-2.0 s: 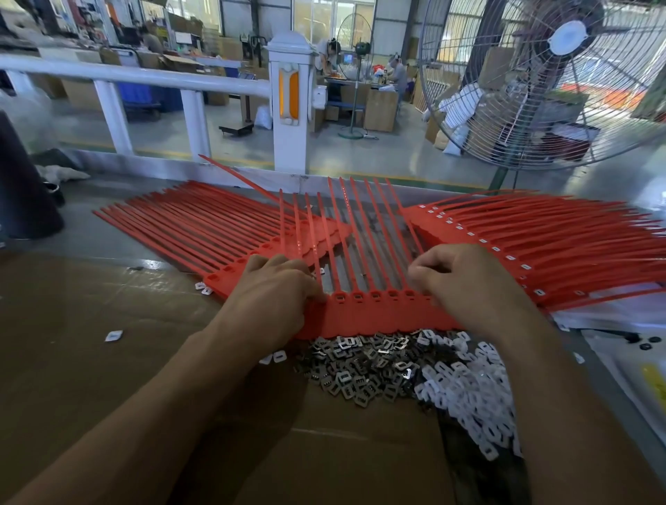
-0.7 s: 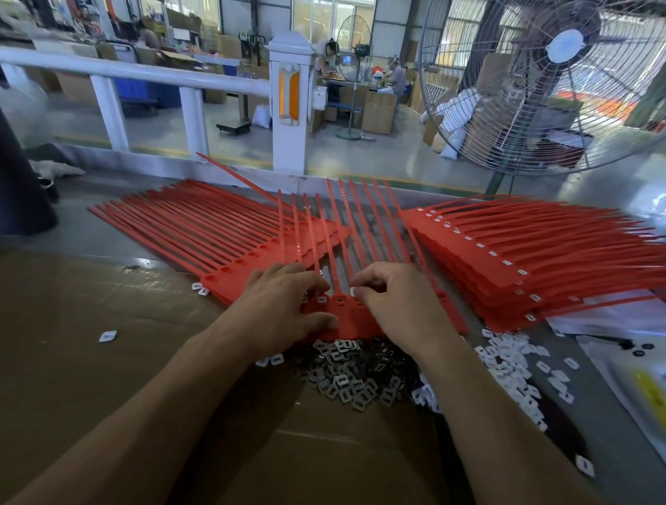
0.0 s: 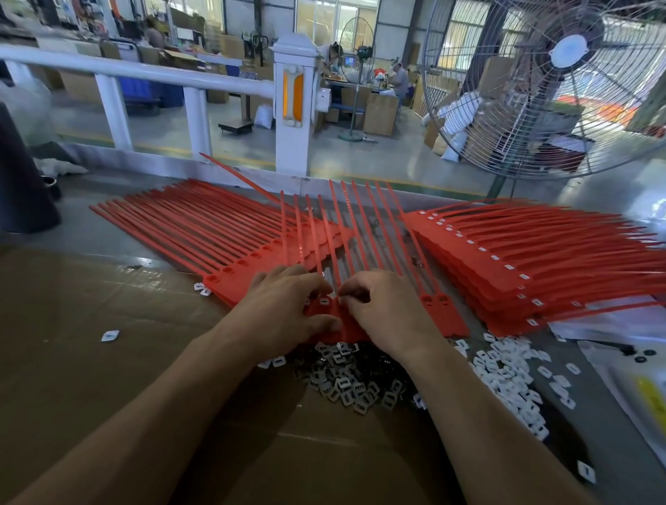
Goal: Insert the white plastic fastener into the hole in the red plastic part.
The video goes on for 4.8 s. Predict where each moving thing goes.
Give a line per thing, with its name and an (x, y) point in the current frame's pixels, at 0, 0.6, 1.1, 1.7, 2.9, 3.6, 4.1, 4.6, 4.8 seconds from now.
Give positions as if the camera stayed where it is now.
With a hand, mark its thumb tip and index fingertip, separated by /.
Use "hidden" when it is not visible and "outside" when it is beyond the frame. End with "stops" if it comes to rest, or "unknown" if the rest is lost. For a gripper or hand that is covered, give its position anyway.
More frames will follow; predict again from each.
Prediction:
white plastic fastener: hidden hidden hidden hidden hidden (360, 334) (365, 284) (365, 288) (366, 291)
right hand: (344, 295)/(335, 288) (345, 304)/(335, 294) (342, 307)/(334, 296) (356, 316)/(337, 293) (439, 362)/(440, 352) (358, 327)/(349, 333) (364, 285)/(356, 275) (366, 284)/(360, 282) (367, 288)/(359, 282)

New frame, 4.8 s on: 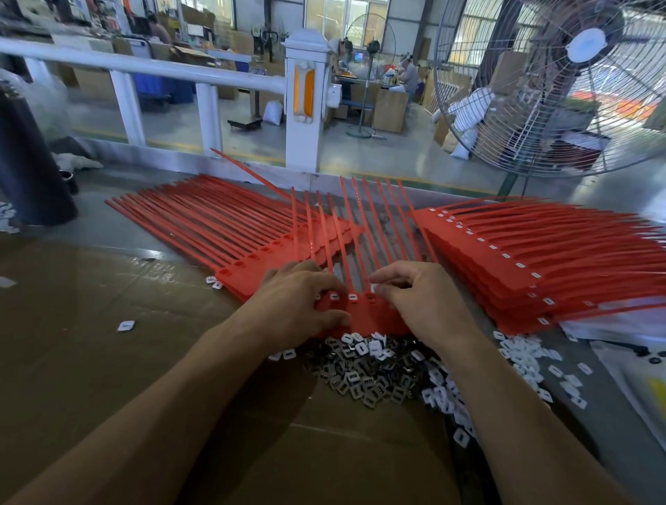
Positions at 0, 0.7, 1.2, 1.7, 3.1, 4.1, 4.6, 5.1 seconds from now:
left hand: (353, 313)/(350, 281) (353, 314)/(350, 282) (353, 314)/(350, 282) (353, 313)/(350, 280) (351, 312)/(350, 281) (335, 302)/(340, 288) stops
right hand: (375, 284)/(368, 278) (373, 290)/(362, 282) (372, 291)/(360, 280) (381, 292)/(369, 285) (378, 302)/(369, 300) (377, 295)/(364, 287) (371, 328)/(367, 323) (373, 336)/(375, 330)

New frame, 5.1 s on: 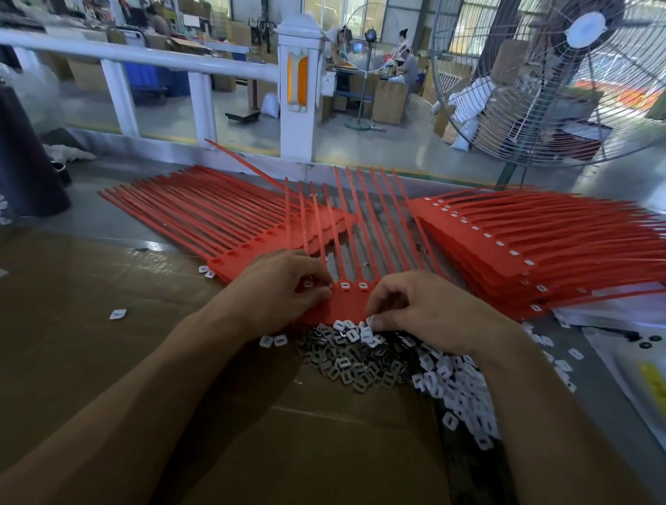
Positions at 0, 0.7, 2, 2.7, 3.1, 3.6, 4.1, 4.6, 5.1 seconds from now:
white plastic fastener: (370, 321) (362, 294) (349, 268) (401, 267) (386, 279) (382, 282) stops
left hand: (331, 288)/(335, 278) (345, 295)/(345, 279) (347, 263)/(350, 280) (334, 287)/(332, 261) stops
right hand: (367, 322)/(368, 317) (365, 288)/(364, 292) (348, 274)/(343, 264) (400, 264)/(401, 262) (385, 277)/(384, 273) (383, 278)/(380, 272) (378, 278)/(375, 273) (393, 278)/(383, 275) (392, 280)/(385, 285)

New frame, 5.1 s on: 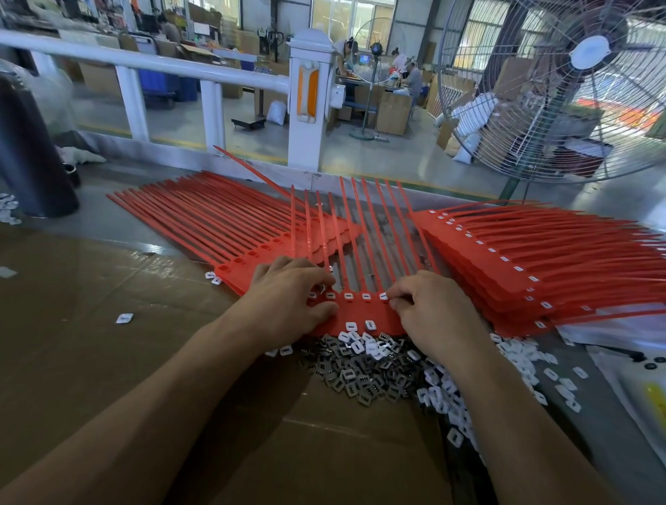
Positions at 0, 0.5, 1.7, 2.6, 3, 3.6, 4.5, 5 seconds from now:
white plastic fastener: (370, 325) (370, 325) (370, 325) (369, 316) (380, 285) (387, 279) (406, 289) (404, 291)
left hand: (340, 300)/(338, 269) (340, 300)/(338, 268) (340, 300)/(338, 269) (339, 302)/(337, 270) (339, 302)/(338, 269) (338, 301)/(337, 268) (329, 292)/(333, 275) (328, 292)/(330, 284)
right hand: (396, 293)/(389, 298) (399, 289)/(383, 288) (391, 298)/(377, 290) (365, 303)/(364, 312) (384, 274)/(378, 277) (386, 278)/(381, 270) (405, 288)/(402, 284) (406, 288)/(401, 282)

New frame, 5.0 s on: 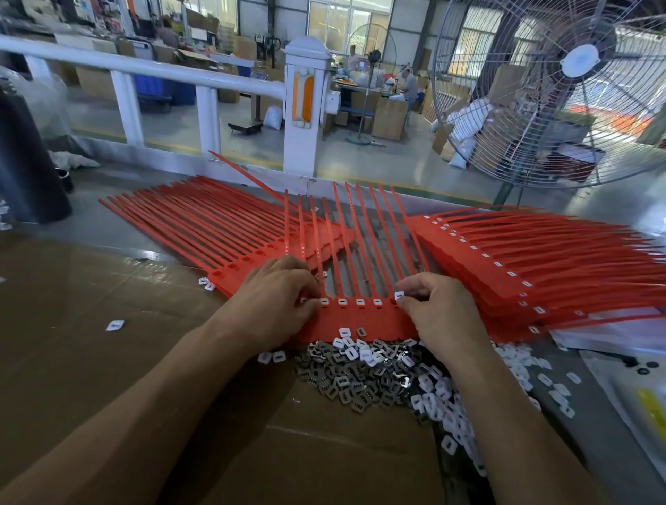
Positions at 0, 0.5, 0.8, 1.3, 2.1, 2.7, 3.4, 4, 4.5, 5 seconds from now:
white plastic fastener: (344, 332) (344, 332) (344, 332) (344, 332) (344, 332) (344, 332) (345, 332) (351, 296) (347, 293) (345, 288)
left hand: (322, 298)/(325, 289) (323, 299)/(325, 289) (323, 300)/(325, 289) (324, 300)/(326, 290) (323, 300)/(325, 290) (324, 301)/(325, 290) (324, 300)/(326, 290) (342, 300)/(345, 293) (343, 293)/(347, 288) (344, 291)/(344, 296)
right hand: (400, 293)/(395, 287) (400, 294)/(394, 285) (400, 295)/(392, 285) (400, 294)/(392, 280) (406, 302)/(393, 306) (411, 293)/(396, 285) (340, 325)/(341, 324) (352, 293)/(352, 292) (350, 288)/(349, 282) (347, 286)/(346, 288)

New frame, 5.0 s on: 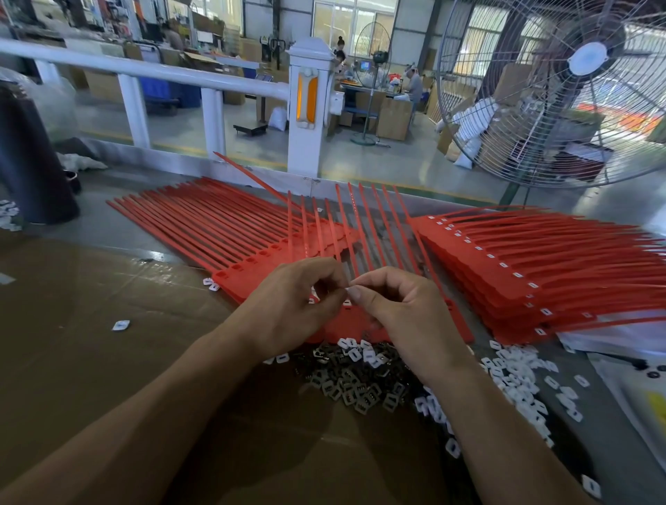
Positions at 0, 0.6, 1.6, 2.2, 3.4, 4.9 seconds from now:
white plastic fastener: (348, 289) (374, 281) (430, 293) (417, 299) stops
left hand: (347, 292)/(347, 298) (339, 290)/(340, 294) (338, 303)/(341, 294) (339, 303)/(341, 294) (339, 308)/(342, 293) (337, 314)/(342, 294)
right hand: (350, 287)/(349, 289) (378, 275)/(377, 278) (430, 290)/(427, 284) (418, 296)/(414, 290) (435, 302)/(415, 295) (437, 302)/(415, 295)

